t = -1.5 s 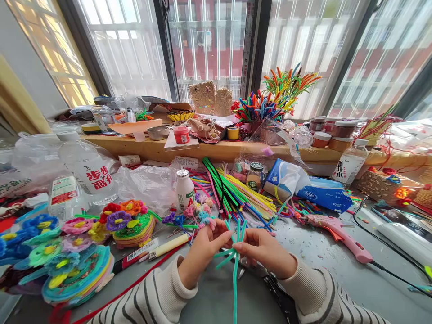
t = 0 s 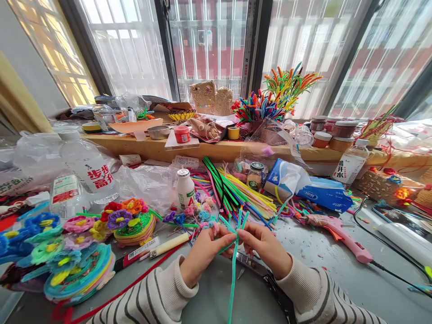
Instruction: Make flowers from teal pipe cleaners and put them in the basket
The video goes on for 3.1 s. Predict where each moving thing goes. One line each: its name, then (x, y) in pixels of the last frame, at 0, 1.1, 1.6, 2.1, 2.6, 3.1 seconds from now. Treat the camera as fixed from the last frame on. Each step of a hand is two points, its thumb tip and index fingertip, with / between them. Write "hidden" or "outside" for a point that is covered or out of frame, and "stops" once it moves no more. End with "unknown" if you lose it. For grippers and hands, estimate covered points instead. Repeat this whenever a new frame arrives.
teal pipe cleaner star bundle: (237, 236) (227, 228) (222, 224) (230, 234) stops
left hand: (236, 236)/(233, 244) (228, 226)/(225, 238) (223, 221)/(224, 227) (232, 229)/(234, 238) (233, 232)/(227, 240) (230, 230)/(231, 234)
right hand: (238, 232)/(242, 241) (241, 233)/(244, 238) (243, 242)/(243, 223) (246, 231)/(245, 232) (242, 229)/(244, 230) (244, 230)/(237, 225)

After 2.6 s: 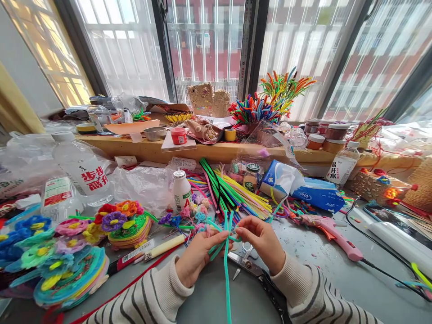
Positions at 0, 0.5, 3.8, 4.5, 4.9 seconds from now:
teal pipe cleaner star bundle: (227, 236) (226, 234) hidden (218, 249) (218, 249)
small woven basket with flower decorations: (377, 186) (377, 186) (231, 193) (220, 178) (214, 176)
right hand: (237, 230)/(239, 231) (240, 231)/(233, 226) (251, 186)/(251, 181) (228, 172)/(227, 169) (223, 170)/(223, 168)

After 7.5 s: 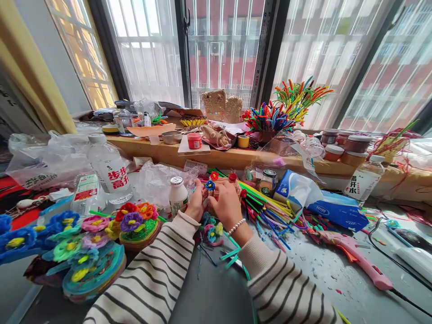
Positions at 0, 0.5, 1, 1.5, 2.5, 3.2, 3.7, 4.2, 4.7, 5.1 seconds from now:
teal pipe cleaner star bundle: (236, 255) (236, 255) (236, 255) (236, 255) (236, 255) (236, 255) (236, 255) (236, 255) (236, 255) (238, 245)
pink pipe cleaner flower: hidden hidden hidden hidden (200, 212) (207, 155) (213, 162) (214, 171) (231, 174) (231, 174)
right hand: (212, 195)/(213, 189) (239, 208)/(242, 204) (234, 203)/(238, 202) (233, 200)/(237, 199) (233, 205)/(238, 203) (234, 193)/(235, 198) (233, 189)/(234, 186) (239, 183)/(238, 186) (221, 241)/(221, 224) (231, 226)/(229, 221)

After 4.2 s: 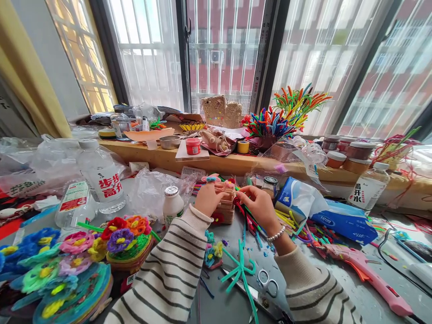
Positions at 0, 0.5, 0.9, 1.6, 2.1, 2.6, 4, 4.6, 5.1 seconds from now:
teal pipe cleaner star bundle: (241, 268) (241, 268) (243, 267) (237, 260) (271, 261) (263, 266) stops
pink pipe cleaner flower: (213, 179) (235, 192) stops
yellow pipe cleaner flower: (218, 249) (218, 249) (225, 245) (225, 238) (225, 196) (210, 163) (244, 203) stops
light blue pipe cleaner flower: (209, 238) (209, 238) (207, 234) (206, 222) (205, 215) (200, 269) (200, 269) (233, 176) (224, 166)
left hand: (226, 192)/(222, 179) (215, 200)/(209, 198) (216, 228)/(217, 224) (214, 243)/(218, 241) (221, 202)/(219, 201) (213, 172)/(209, 169) (210, 192)/(211, 192) (232, 184)/(228, 188) (221, 178)/(219, 181)
right hand: (239, 192)/(239, 195) (220, 257)/(220, 236) (232, 241)/(230, 234) (228, 237)/(226, 237) (260, 240)/(252, 235) (253, 244)/(249, 238) (233, 287)/(237, 284) (237, 199)/(237, 199) (248, 195)/(250, 191)

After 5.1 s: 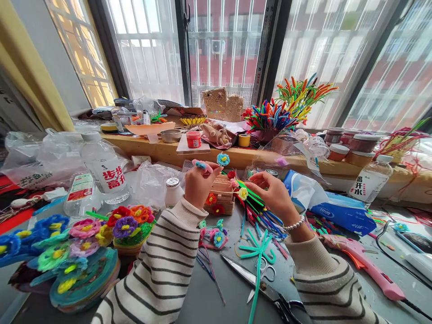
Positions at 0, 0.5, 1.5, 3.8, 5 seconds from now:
yellow pipe cleaner flower: (242, 193) (241, 184) (244, 183) (244, 182) hidden
light blue pipe cleaner flower: (223, 159) (230, 175) (236, 180) hidden hidden
bunch of teal pipe cleaner flowers: (219, 238) (219, 238) (219, 238) (218, 236) (218, 188)
left hand: (220, 170)/(219, 174) (223, 182)/(222, 185) (202, 230)/(203, 226) (217, 230)/(212, 227) (210, 200)/(205, 204)
right hand: (247, 187)/(250, 184) (237, 189)/(240, 181) (245, 192)/(245, 182) (225, 230)/(222, 226) (204, 219)/(207, 212)

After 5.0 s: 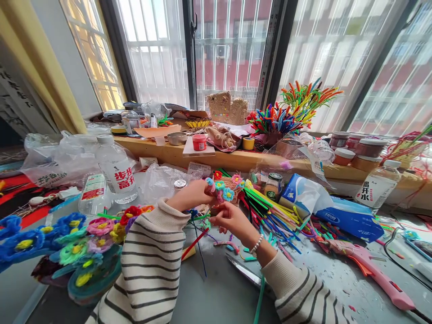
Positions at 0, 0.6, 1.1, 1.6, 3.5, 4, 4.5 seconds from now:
bunch of teal pipe cleaner flowers: (224, 190) (200, 147) (222, 151) (226, 155) (240, 177) stops
left hand: (216, 201)/(211, 205) (209, 160)/(206, 161) (226, 161)/(223, 161) (232, 168)/(230, 167) (218, 182)/(211, 187) unknown
right hand: (210, 220)/(213, 212) (206, 223)/(206, 213) (217, 205)/(218, 204) (228, 194)/(226, 200) (250, 200)/(253, 183) (248, 215)/(250, 219) (241, 219)/(245, 222)

